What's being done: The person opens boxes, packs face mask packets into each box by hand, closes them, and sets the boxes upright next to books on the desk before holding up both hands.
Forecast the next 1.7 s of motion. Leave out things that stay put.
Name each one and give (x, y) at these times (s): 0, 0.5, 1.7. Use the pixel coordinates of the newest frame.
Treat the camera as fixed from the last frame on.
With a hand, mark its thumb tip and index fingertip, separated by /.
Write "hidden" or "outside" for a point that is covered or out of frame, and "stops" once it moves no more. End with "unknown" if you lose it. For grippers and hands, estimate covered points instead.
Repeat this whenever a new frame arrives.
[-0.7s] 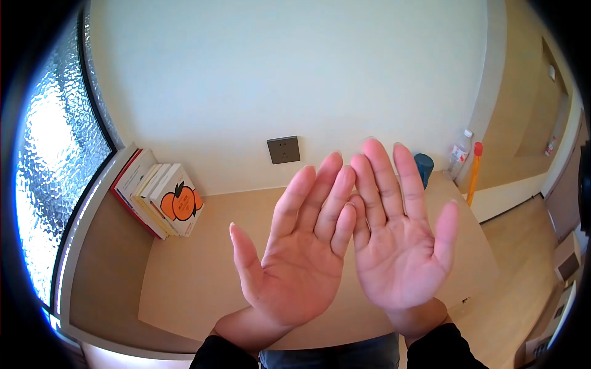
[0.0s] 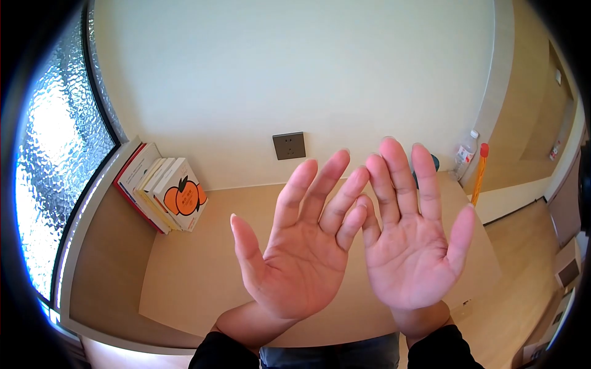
left hand: (230, 216)/(308, 151) (214, 217)/(292, 145) (154, 296)/(256, 123)
right hand: (474, 204)/(411, 142) (481, 201)/(422, 141) (524, 219)/(449, 114)

